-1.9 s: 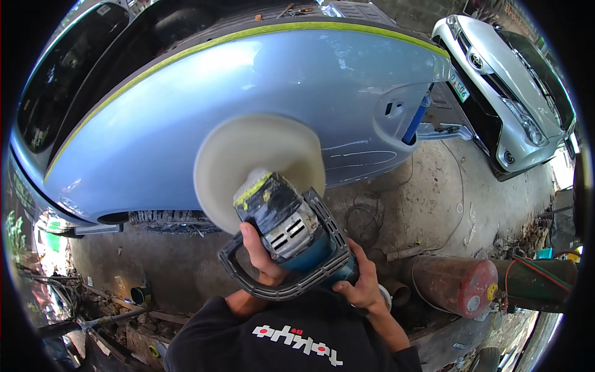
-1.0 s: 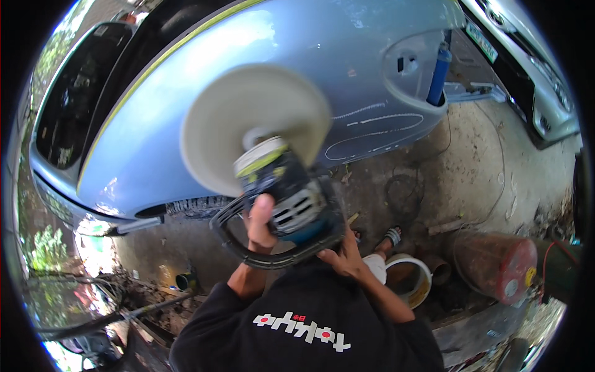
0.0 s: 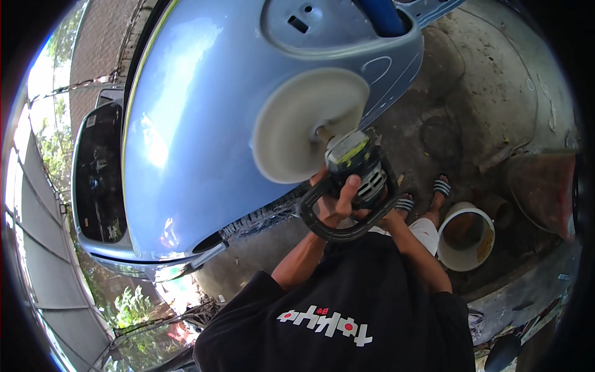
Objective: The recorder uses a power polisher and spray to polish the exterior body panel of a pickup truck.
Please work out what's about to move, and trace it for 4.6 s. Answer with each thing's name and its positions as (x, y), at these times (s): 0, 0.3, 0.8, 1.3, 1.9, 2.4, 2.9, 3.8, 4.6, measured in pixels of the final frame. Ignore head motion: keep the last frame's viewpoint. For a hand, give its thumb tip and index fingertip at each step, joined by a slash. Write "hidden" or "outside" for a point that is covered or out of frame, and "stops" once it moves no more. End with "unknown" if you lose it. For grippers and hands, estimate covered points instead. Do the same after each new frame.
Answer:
blue power polisher with white pad: (349, 160) (283, 202) (295, 200) (341, 156) (344, 147) (251, 221) (284, 206) (244, 188) (241, 202)
left hand: (349, 182)/(347, 155) (273, 224)/(281, 190) (288, 216)/(307, 185) (329, 175)/(337, 146) (325, 171)/(335, 139) (237, 240)/(245, 203) (267, 224)/(294, 189) (215, 215)/(229, 167) (214, 229)/(238, 176)
right hand: (344, 214)/(353, 175) (304, 240)/(306, 194) (327, 241)/(331, 185) (359, 229)/(365, 166) (357, 223)/(365, 160) (292, 248)/(287, 195) (323, 240)/(324, 188) (297, 230)/(297, 162) (295, 245)/(294, 170)

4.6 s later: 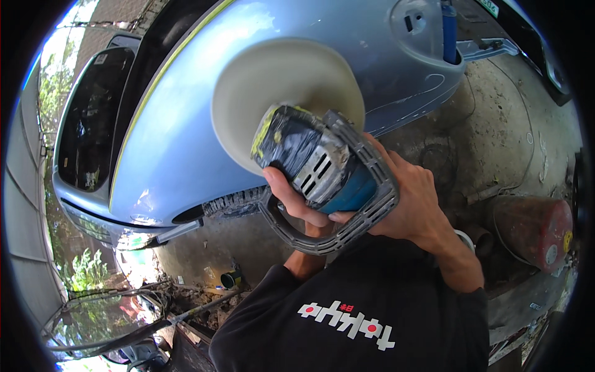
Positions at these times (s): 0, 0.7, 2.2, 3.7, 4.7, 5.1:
blue power polisher with white pad: (299, 153) (369, 148) (319, 182) (308, 189) (385, 144) (373, 146)
left hand: (259, 174)/(300, 127) (359, 154)/(372, 138) (314, 196)/(319, 174) (280, 196)/(314, 178) (409, 152)/(396, 143) (397, 161)/(380, 147)
right hand: (343, 213)/(363, 136) (363, 210)/(379, 164) (326, 224)/(333, 177) (330, 233)/(334, 174) (386, 198)/(379, 157) (379, 205)/(370, 159)

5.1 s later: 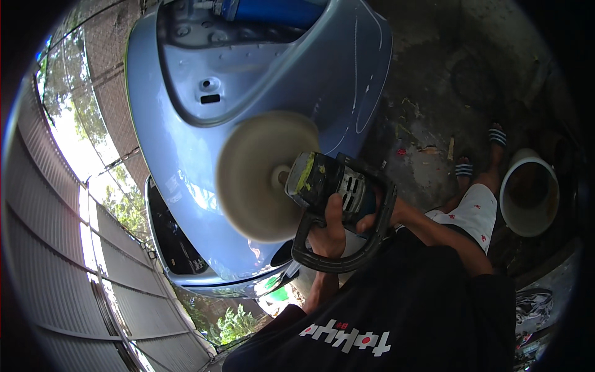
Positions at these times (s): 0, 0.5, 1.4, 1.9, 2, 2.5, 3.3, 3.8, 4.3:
blue power polisher with white pad: (318, 183) (340, 132) (352, 150) (413, 79) (413, 93) (326, 207) (393, 149) (330, 203) (379, 170)
left hand: (330, 195)/(326, 178) (348, 147)/(335, 129) (351, 171)/(355, 142) (433, 88)/(422, 84) (428, 108)/(416, 101) (332, 220)/(327, 200) (389, 182)/(386, 153) (331, 233)/(318, 210) (381, 192)/(372, 162)
right hand: (356, 230)/(342, 180) (359, 202)/(354, 157) (391, 199)/(383, 130) (446, 130)/(436, 95) (438, 143)/(429, 109) (364, 236)/(348, 182) (426, 184)/(412, 148) (388, 193)/(337, 168) (424, 170)/(382, 149)

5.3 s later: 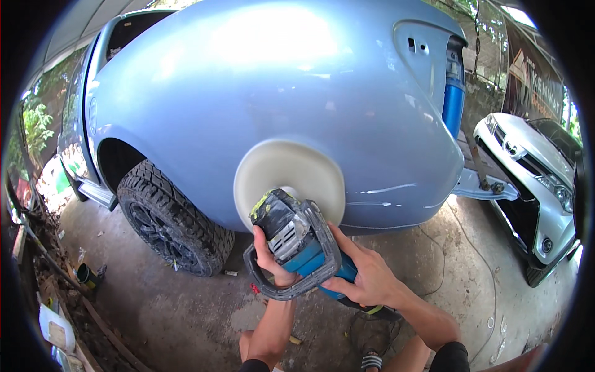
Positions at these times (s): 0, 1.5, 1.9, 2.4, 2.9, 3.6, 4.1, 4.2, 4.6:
blue power polisher with white pad: (286, 226) (394, 187) (410, 245) (288, 251) (296, 265) (329, 271) (287, 272) (289, 273) (309, 276)
left hand: (250, 224)/(281, 203) (380, 174)/(396, 172) (424, 249)/(412, 244) (257, 258)/(281, 240) (273, 273)/(292, 253) (319, 284)/(322, 269) (265, 278)/(291, 262) (268, 279)/(292, 264) (287, 283)/(312, 266)
right hand: (323, 282)/(334, 222) (374, 255)/(405, 209) (374, 288)/(384, 264) (298, 293)/(319, 247) (309, 298)/(327, 257) (322, 297)/(336, 270) (305, 296)/(308, 260) (309, 299)/(307, 262) (328, 306)/(328, 264)

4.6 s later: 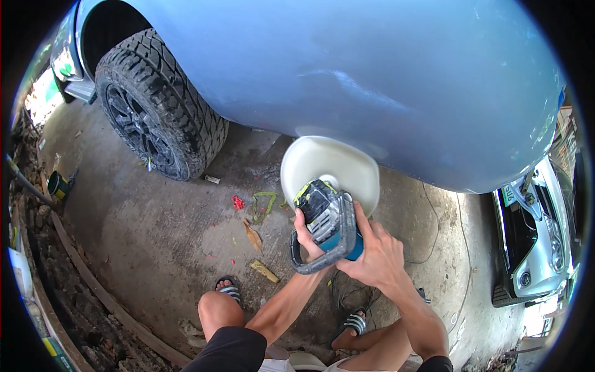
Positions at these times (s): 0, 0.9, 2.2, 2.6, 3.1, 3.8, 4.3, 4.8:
blue power polisher with white pad: (324, 209) (342, 160) (334, 108) (401, 130) (417, 144) (256, 145) (398, 226) (404, 229)
left hand: (291, 212)/(329, 197) (280, 153)/(334, 141) (276, 88)/(365, 91) (379, 99)/(417, 104) (422, 123)/(440, 122) (213, 146)/(254, 110) (400, 236)/(392, 214) (406, 239)/(397, 221)
right hand: (340, 259)/(356, 200) (350, 245)/(406, 165) (335, 229)/(381, 180) (378, 236)/(414, 192) (387, 244)/(416, 202) (273, 234)/(314, 166) (381, 274)/(391, 222) (370, 275)/(378, 237)

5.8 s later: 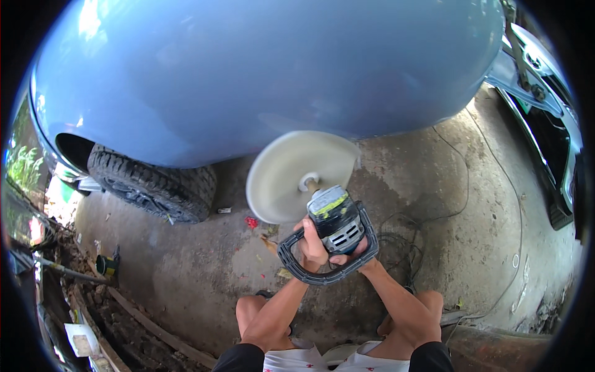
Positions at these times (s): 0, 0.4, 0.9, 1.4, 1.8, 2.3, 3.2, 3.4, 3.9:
blue power polisher with white pad: (330, 216) (384, 207) (338, 213) (270, 221) (232, 219) (287, 214) (322, 202) (331, 200) (410, 169)
left hand: (302, 218)/(319, 212) (370, 208)/(373, 205) (319, 213)/(330, 210) (241, 226)/(257, 210) (209, 230)/(219, 210) (262, 222)/(271, 203) (308, 206)/(315, 187) (325, 200)/(325, 197) (434, 175)/(416, 179)
right hand: (329, 261)/(339, 217) (362, 252)/(371, 215) (332, 255)/(336, 220) (281, 260)/(282, 219) (244, 245)/(255, 204) (298, 243)/(305, 207) (326, 243)/(332, 201) (335, 236)/(331, 200) (405, 203)/(390, 176)

